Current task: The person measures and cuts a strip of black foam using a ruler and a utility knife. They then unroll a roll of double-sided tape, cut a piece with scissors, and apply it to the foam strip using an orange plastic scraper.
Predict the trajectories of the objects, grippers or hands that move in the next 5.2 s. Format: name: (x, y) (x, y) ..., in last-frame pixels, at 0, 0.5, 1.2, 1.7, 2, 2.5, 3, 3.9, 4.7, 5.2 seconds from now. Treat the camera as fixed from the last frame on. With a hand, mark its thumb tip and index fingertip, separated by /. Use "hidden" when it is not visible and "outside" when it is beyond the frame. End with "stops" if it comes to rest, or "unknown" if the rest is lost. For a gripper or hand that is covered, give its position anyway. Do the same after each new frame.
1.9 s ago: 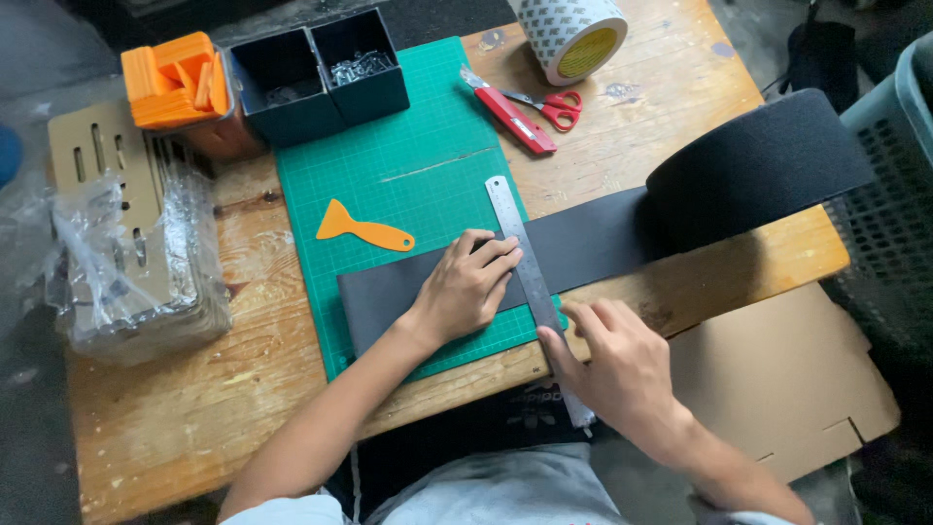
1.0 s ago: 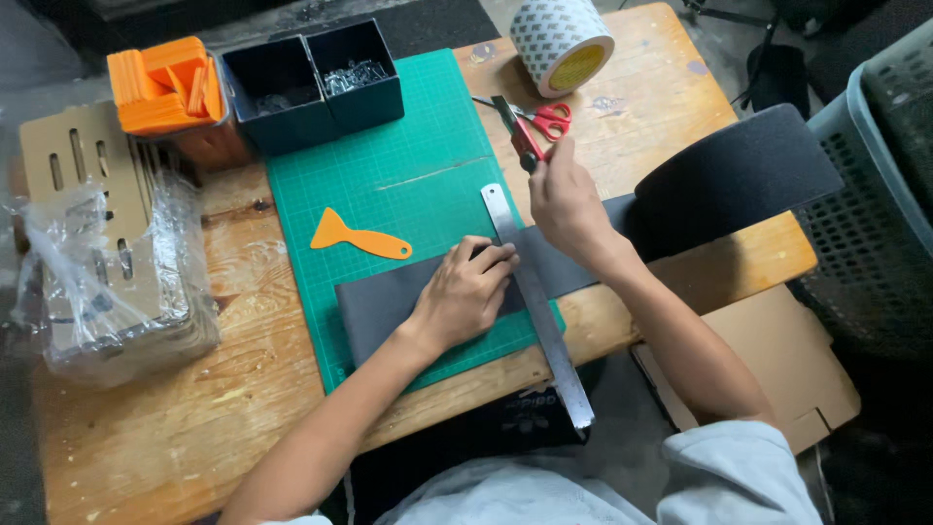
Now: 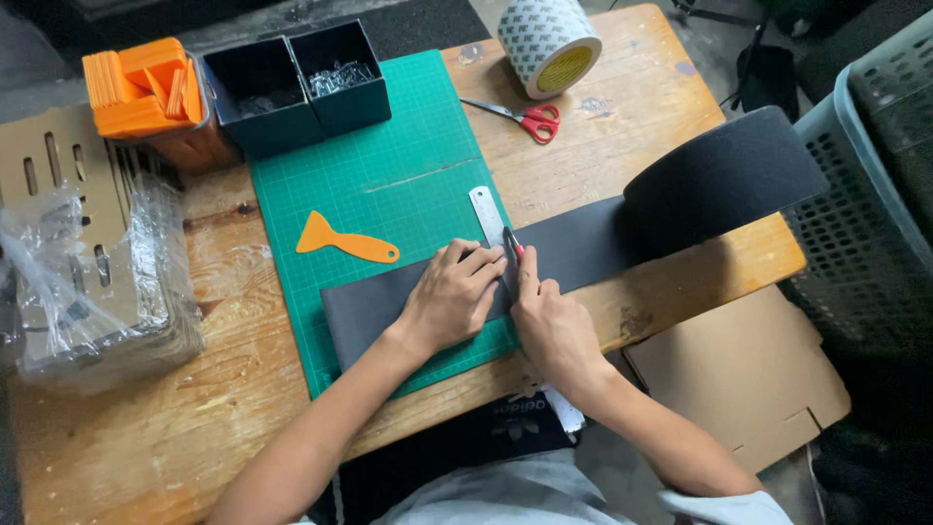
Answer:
steel ruler: (513, 289) (522, 306) (522, 303) (525, 305) (525, 306) (522, 301) (540, 306) (509, 122) stops
red utility knife: (518, 255) (538, 304) (580, 321) (505, 147) (506, 139) (521, 162) stops
black foam roll: (723, 179) (723, 179) (723, 179) (723, 179) (723, 179) (723, 179) (723, 179) (723, 179) (604, 239) (589, 239)
black foam strip: (399, 308) (399, 308) (399, 308) (404, 309) (402, 304) (406, 309) (403, 309) (424, 309) (377, 313) (378, 314)
left hand: (496, 285)/(504, 272) (493, 287)/(504, 264) (497, 289)/(505, 270) (497, 286)/(501, 273) (495, 287)/(490, 280) (495, 291)/(488, 283) (473, 317)/(467, 301) (341, 341)/(295, 284) (298, 311)/(246, 284) (301, 313)/(253, 285)
right hand: (532, 305)/(531, 255) (563, 358)/(549, 297) (573, 355)/(587, 333) (515, 173)/(524, 148) (514, 171)/(526, 141) (521, 375)/(549, 347) (575, 381)/(576, 343) (539, 171)/(554, 133) (637, 280)/(694, 213) (657, 276)/(671, 176)

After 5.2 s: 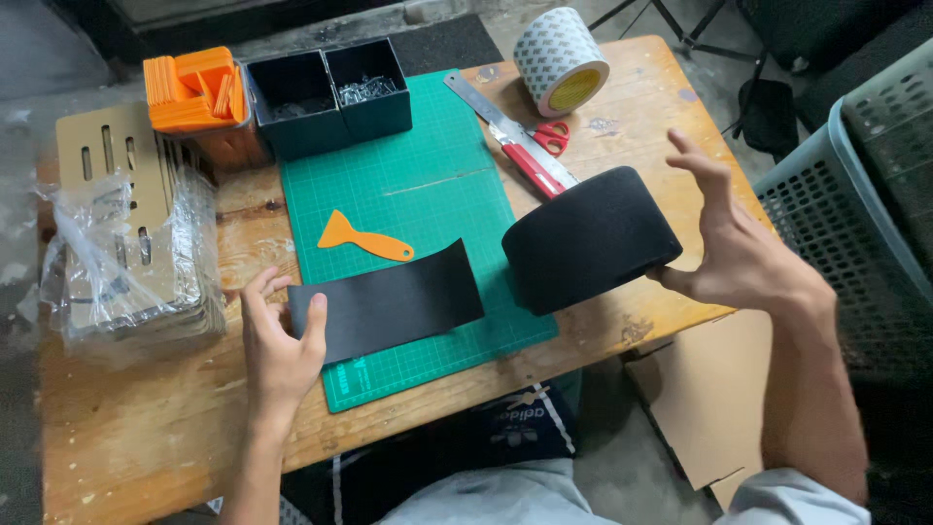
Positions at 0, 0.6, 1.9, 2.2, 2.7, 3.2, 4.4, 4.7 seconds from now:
black foam roll: (590, 239) (643, 254) (626, 114) (611, 112) (622, 107) stops
black foam strip: (388, 305) (390, 305) (386, 300) (386, 302) (386, 299) (384, 302) (346, 177) (346, 177)
double-sided tape roll: (561, 61) (561, 61) (561, 61) (561, 61) (544, 52) hidden (478, 301) (429, 318)
left hand: (318, 297)/(274, 268) (322, 299)/(282, 270) (318, 297)/(286, 271) (318, 298)/(284, 272) (317, 298)/(286, 272) (317, 303)/(284, 274) (448, 359)/(396, 250) (439, 387)/(384, 280)
right hand: (652, 271)/(666, 176) (709, 266)/(631, 196) (577, 87)/(589, 13) (539, 52)/(596, 6) (521, 70)/(576, 17) unknown

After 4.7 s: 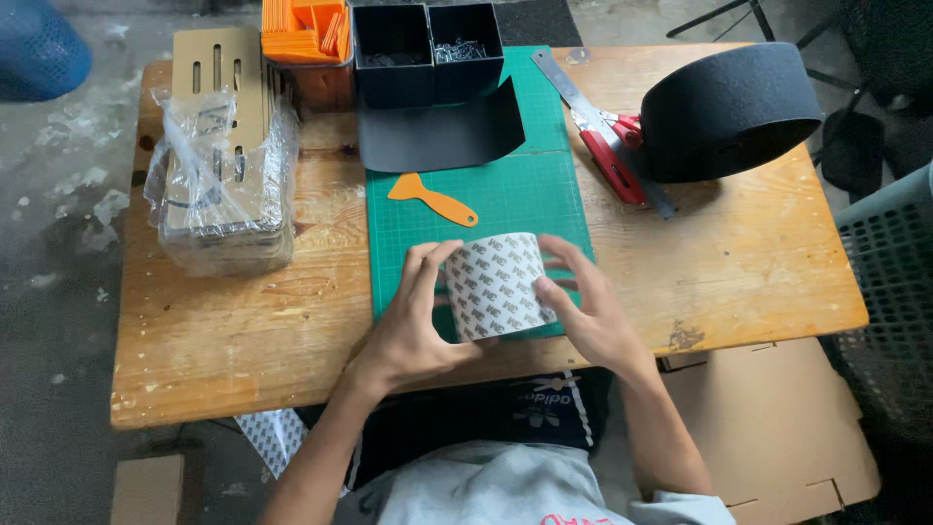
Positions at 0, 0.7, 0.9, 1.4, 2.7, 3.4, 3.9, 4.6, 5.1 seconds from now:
double-sided tape roll: (499, 286) (514, 279) (516, 282) (520, 283) (524, 283) (617, 267) (687, 268) (723, 267) (766, 260)
left hand: (498, 352)/(461, 240) (500, 315)/(517, 290) (495, 305)/(513, 297) (488, 306)/(498, 298) (514, 293)/(510, 298) (421, 286)/(432, 314) (376, 323)/(397, 326) (376, 353)/(390, 331) (373, 355)/(389, 320)
right hand: (535, 283)/(540, 250) (531, 278)/(539, 225) (533, 278)/(541, 225) (528, 278)/(538, 224) (546, 278)/(546, 228) (650, 317)/(644, 225) (702, 323)/(738, 258) (747, 263)/(771, 239) (777, 250)/(800, 236)

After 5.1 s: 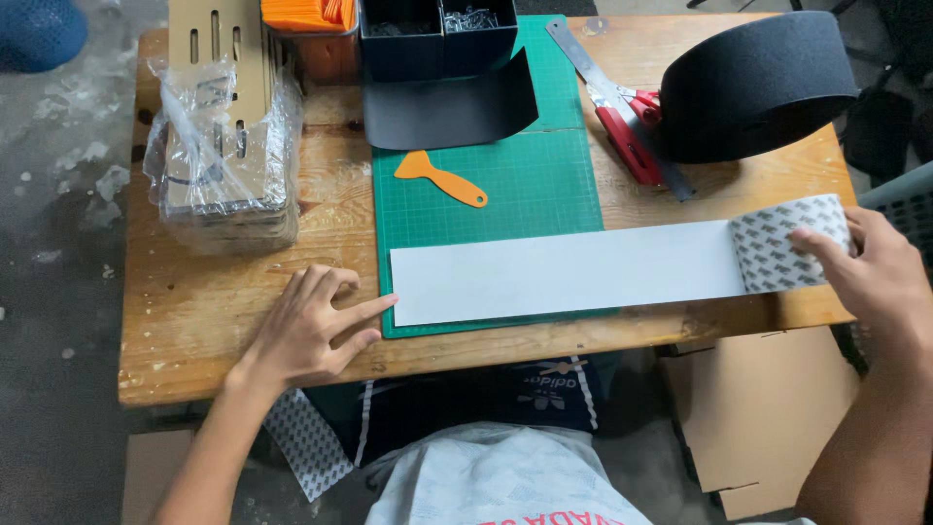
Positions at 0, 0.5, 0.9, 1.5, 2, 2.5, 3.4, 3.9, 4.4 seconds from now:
double-sided tape roll: (789, 244) (801, 225) (803, 225) (808, 230) (814, 237) (816, 237) (811, 217) stops
left hand: (378, 334)/(395, 299) (378, 335)/(396, 299) (374, 332)/(391, 296) (400, 303)/(391, 257) (417, 312)/(405, 263) (414, 311)/(408, 261) (414, 294)/(409, 248) stops
right hand: (799, 233)/(823, 219) (776, 217)/(836, 196) (809, 211)/(796, 209) (797, 217)/(799, 213) (807, 223)/(802, 222) (813, 222)/(814, 219) (810, 197)/(807, 208) stops

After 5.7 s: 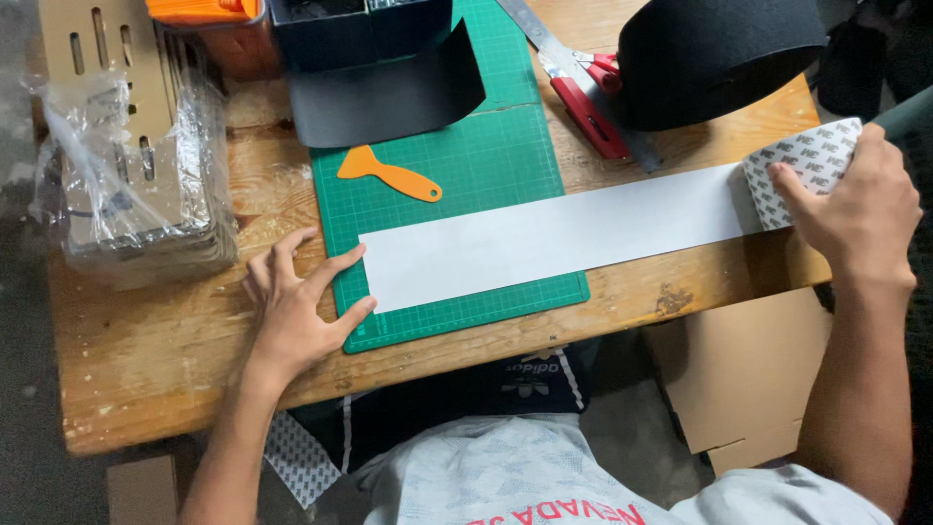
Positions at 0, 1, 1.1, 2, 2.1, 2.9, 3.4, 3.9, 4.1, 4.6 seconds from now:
right hand: (779, 167)/(858, 150) (758, 174)/(806, 177) (758, 175)/(820, 160) (766, 183)/(862, 150) (764, 184)/(861, 151) (764, 177)/(859, 146) (764, 176)/(860, 143) (764, 177)/(853, 148) (762, 171)/(846, 142) (761, 172)/(840, 133)

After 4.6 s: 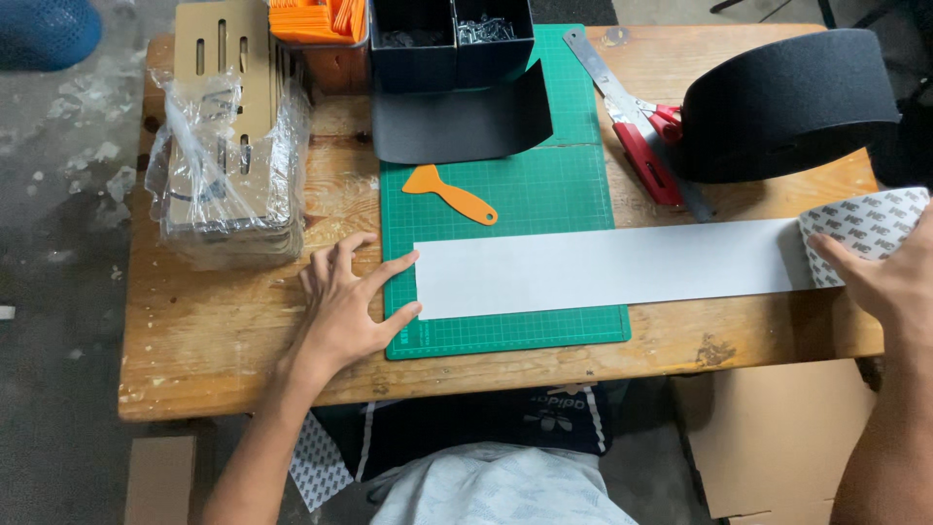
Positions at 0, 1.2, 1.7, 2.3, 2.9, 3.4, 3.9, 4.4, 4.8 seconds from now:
right hand: (817, 233)/(905, 205) (817, 240)/(929, 209) (810, 240)/(926, 213) (812, 238)/outside (812, 245)/(924, 224) (813, 242)/(932, 213) (818, 240)/(917, 223) (812, 235)/(848, 251) (814, 237)/(864, 235)

